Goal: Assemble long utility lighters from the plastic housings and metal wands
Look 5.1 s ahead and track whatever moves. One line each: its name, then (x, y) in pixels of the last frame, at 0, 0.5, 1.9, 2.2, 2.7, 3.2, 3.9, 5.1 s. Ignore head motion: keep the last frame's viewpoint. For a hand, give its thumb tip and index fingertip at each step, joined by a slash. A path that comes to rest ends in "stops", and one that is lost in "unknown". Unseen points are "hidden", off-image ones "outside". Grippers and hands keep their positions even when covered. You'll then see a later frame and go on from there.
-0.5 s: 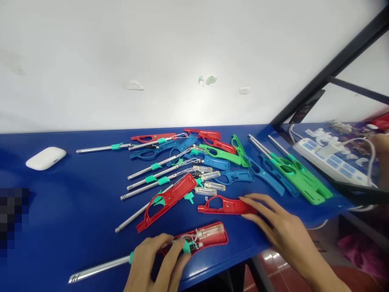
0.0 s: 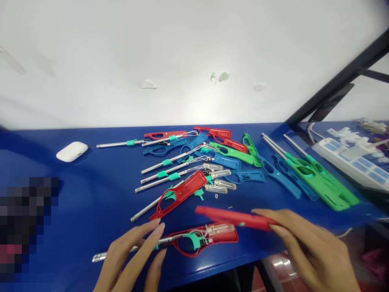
red lighter body with metal wand: hidden (173, 244) (176, 241) (176, 241) (175, 244) (175, 244) (177, 253) (177, 268)
red housing cover half: (237, 218) (206, 242) (205, 235) (206, 235) (206, 238) (206, 237) (208, 248) (212, 265)
right hand: (274, 227)/(257, 216) (227, 246)/(217, 224) (234, 235)/(215, 222) (233, 232)/(216, 219) (229, 237)/(215, 224) (227, 240)/(214, 222) (230, 247)/(215, 233) (230, 274)/(220, 255)

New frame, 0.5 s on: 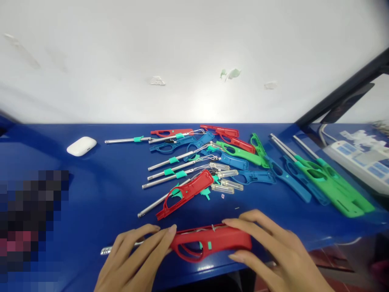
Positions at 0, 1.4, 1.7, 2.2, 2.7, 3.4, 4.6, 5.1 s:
red lighter body with metal wand: (179, 242) (182, 239) (182, 238) (181, 241) (181, 241) (183, 250) (183, 265) (175, 252)
red housing cover half: (213, 241) (211, 234) (211, 234) (212, 237) (212, 236) (214, 247) (219, 264) (215, 254)
left hand: (152, 254)/(176, 237) (153, 245)/(181, 232) (155, 250)/(182, 232) (174, 253)/(185, 244) (173, 247)/(183, 239) (176, 256)/(185, 235) (153, 272)/(182, 258) unknown
right hand: (235, 247)/(224, 224) (241, 236)/(221, 222) (239, 233)/(221, 218) (236, 238)/(221, 223) (234, 240)/(219, 221) (237, 248)/(221, 233) (239, 276)/(226, 255) (242, 252)/(233, 226)

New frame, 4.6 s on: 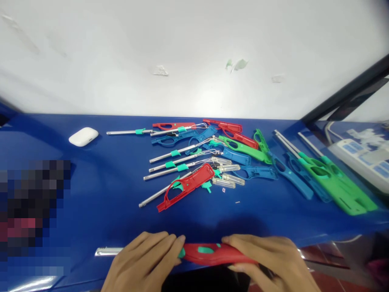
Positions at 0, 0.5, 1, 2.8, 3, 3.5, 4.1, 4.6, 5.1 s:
red lighter body with metal wand: (182, 253) (175, 241) (176, 235) hidden (179, 228) stops
red housing cover half: (218, 254) (214, 244) (207, 238) hidden hidden hidden hidden hidden hidden
small screw: (238, 202) (238, 202) (238, 202) (232, 215) (230, 213) (229, 209) hidden hidden hidden
small screwdriver with red and purple handle: hidden hidden hidden hidden hidden hidden (292, 231) (257, 215) (254, 213)
right hand: (238, 265)/(225, 246) (241, 243)/(233, 218) (239, 241)/(223, 228) (238, 213)/(238, 223) (234, 211)/(234, 221) (228, 209)/(234, 216) outside/(376, 288) (352, 211)/(328, 264) (344, 209)/(327, 263)

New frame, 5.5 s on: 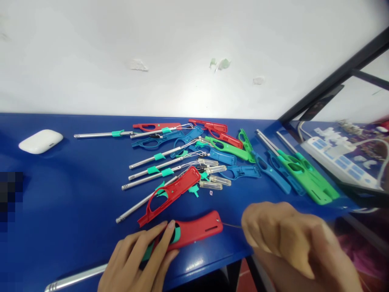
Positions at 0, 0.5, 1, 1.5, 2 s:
small screwdriver with red and purple handle: (239, 227) (239, 226) (232, 219) (234, 220) (237, 227)
right hand: (318, 224)/(306, 276) (313, 223)/(305, 275) (258, 232)/(246, 235) (243, 229)/(225, 211) (251, 238)/(243, 235)

